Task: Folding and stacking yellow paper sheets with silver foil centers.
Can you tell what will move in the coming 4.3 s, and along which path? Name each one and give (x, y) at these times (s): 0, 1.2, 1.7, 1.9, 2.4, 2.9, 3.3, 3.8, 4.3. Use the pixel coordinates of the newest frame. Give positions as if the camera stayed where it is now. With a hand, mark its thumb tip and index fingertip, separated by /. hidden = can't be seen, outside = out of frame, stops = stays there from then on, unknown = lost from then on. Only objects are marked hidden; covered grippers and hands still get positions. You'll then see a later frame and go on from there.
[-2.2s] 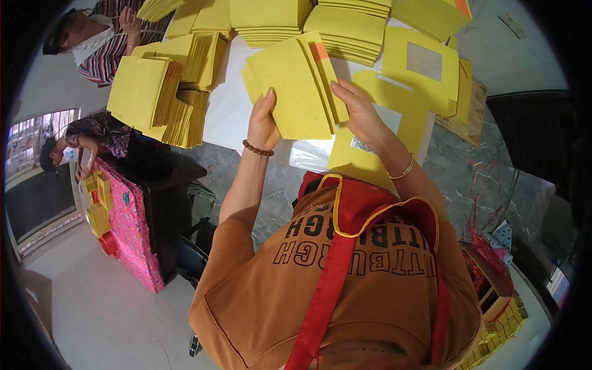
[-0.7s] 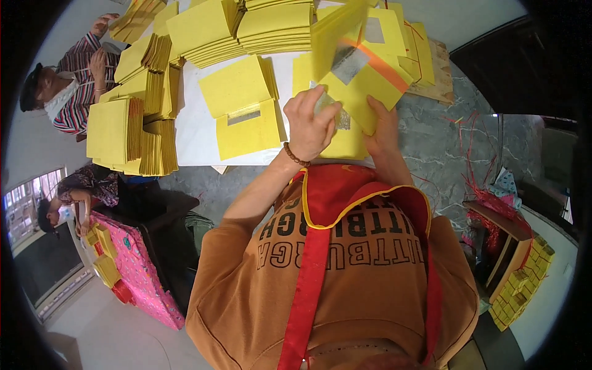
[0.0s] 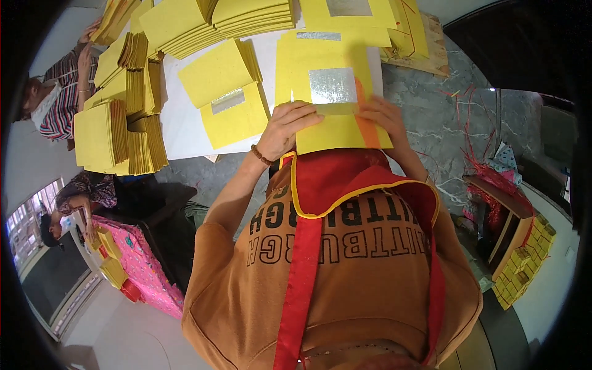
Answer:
yellow foil paper with orange stripe: (338, 109) (334, 83) (331, 82) (331, 81) (328, 82) (331, 82) (334, 83) (328, 82) (253, 43)
left hand: (307, 125)/(319, 118) (307, 92)/(301, 93) (308, 87)/(293, 77) (311, 83)/(300, 56) (348, 120)/(351, 85) (344, 112)/(343, 78) (344, 109)/(344, 75) (346, 109)/(347, 79) (251, 67)/(247, 50)
right hand: (365, 128)/(368, 107) (360, 96)/(371, 74) (358, 94)/(364, 75) (358, 94)/(364, 75) (354, 97)/(364, 77) (346, 102)/(375, 83) (364, 100)/(365, 89) (376, 96)/(370, 86) (327, 80)/(323, 65)

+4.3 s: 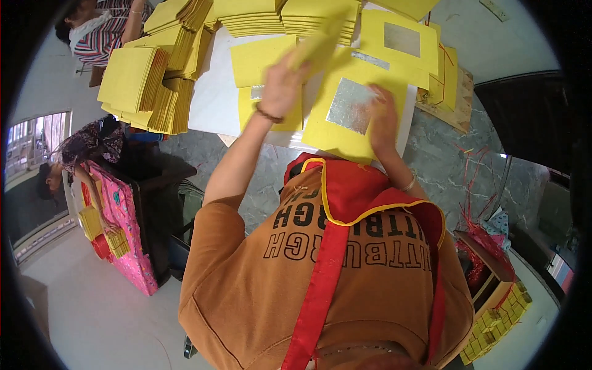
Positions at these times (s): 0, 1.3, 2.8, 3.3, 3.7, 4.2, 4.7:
stack of folded yellow papers: (262, 79) (272, 70) (271, 76) (257, 66) (257, 61) (250, 59) (251, 60)
yellow foil paper with orange stripe: (317, 46) (269, 69) hidden hidden hidden hidden hidden
left hand: (308, 67)/(309, 50) (263, 84)/(279, 67) (261, 91)/(259, 80) (228, 60)/(230, 64) (227, 52)/(226, 60) (259, 52)/(253, 39) (263, 55)/(258, 41)
right hand: (368, 102)/(368, 87) (299, 65)/(300, 70) (288, 80)/(298, 63) (261, 67)/(286, 48) (267, 60)/(290, 47) (266, 58)/(288, 41) (384, 65)/(380, 54)

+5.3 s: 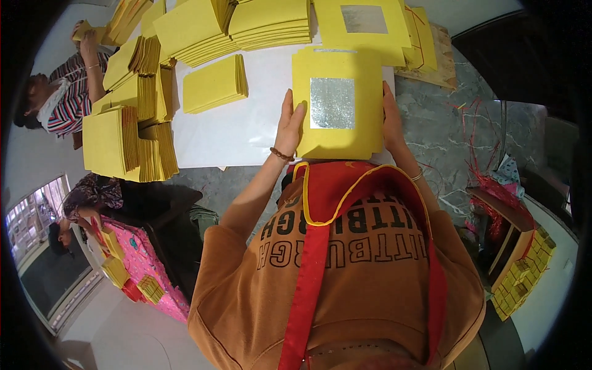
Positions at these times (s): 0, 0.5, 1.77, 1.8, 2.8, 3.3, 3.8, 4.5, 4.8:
stack of yellow sheets with silver foil centers: (333, 104) (345, 102) (345, 106) (345, 105) (345, 99) stops
left hand: (301, 106)/(291, 90) (320, 113)/(303, 90) (299, 55)/(300, 52) (299, 60)/(301, 56) (338, 150)/(342, 122) (340, 150)/(346, 120) (330, 127)/(340, 118) (336, 140)/(345, 126) (332, 133)/(346, 122)

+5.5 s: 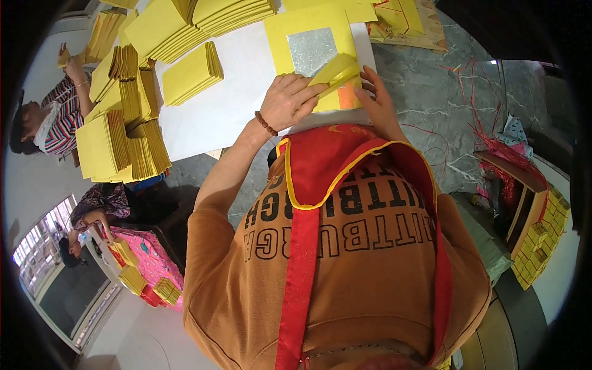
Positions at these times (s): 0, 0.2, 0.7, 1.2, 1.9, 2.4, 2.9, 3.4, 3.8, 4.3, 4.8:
left hand: (313, 99)/(322, 86) (304, 94)/(309, 76) (309, 101)/(311, 74) (309, 47)/(307, 40) (315, 50)/(315, 44) (323, 53)/(316, 42) (325, 56)/(316, 42) (324, 59)/(315, 43) (320, 59)/(313, 46) (314, 60)/(309, 52) (319, 59)/(312, 50)
right hand: (354, 90)/(361, 69) (359, 83)/(365, 66) (350, 49)/(334, 45) (300, 85)/(313, 46) (323, 59)/(320, 46) (322, 62)/(315, 49) (322, 65)/(314, 50) (336, 58)/(314, 55) (340, 53)/(325, 46) (328, 58)/(320, 59) (320, 63)/(312, 66)

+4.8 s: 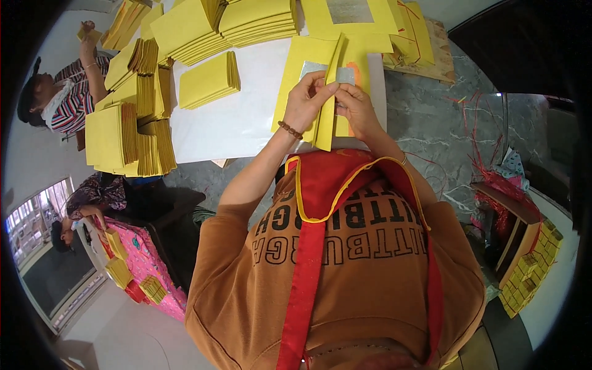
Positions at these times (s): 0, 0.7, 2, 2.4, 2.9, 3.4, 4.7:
left hand: (336, 86)/(330, 76) (323, 82)/(325, 78) (322, 88)/(323, 87) (312, 91)/(319, 76) (334, 88)/(323, 76) (327, 89)/(322, 78) (333, 90)/(327, 77)
right hand: (336, 89)/(328, 91) (345, 92)/(342, 92) (345, 89)/(339, 87) (347, 89)/(340, 89) (325, 104)/(330, 90) stops

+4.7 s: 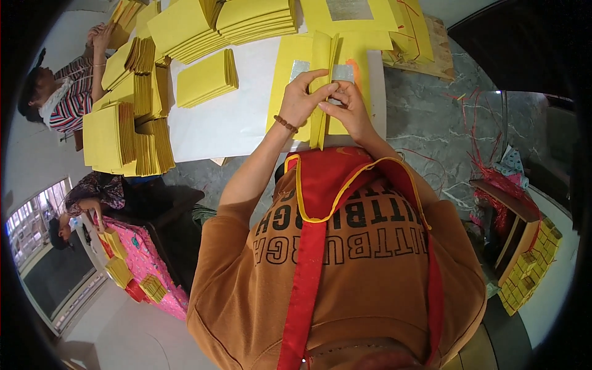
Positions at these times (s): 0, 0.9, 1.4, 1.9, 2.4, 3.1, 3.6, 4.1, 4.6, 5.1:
left hand: (332, 87)/(325, 75) (311, 80)/(307, 61) (328, 86)/(322, 71) (328, 87)/(323, 73) (315, 84)/(315, 82) (325, 85)/(323, 77) (325, 86)/(323, 77) (322, 84)/(322, 77) (318, 84)/(317, 87) (307, 82)/(305, 76)
right hand: (322, 104)/(328, 87) (325, 102)/(328, 87) (321, 106)/(328, 87) (321, 105)/(328, 87) (327, 97)/(329, 88) (323, 101)/(327, 88) (322, 102)/(326, 89) (324, 101)/(331, 83) (331, 93)/(328, 88) (331, 94)/(327, 92)

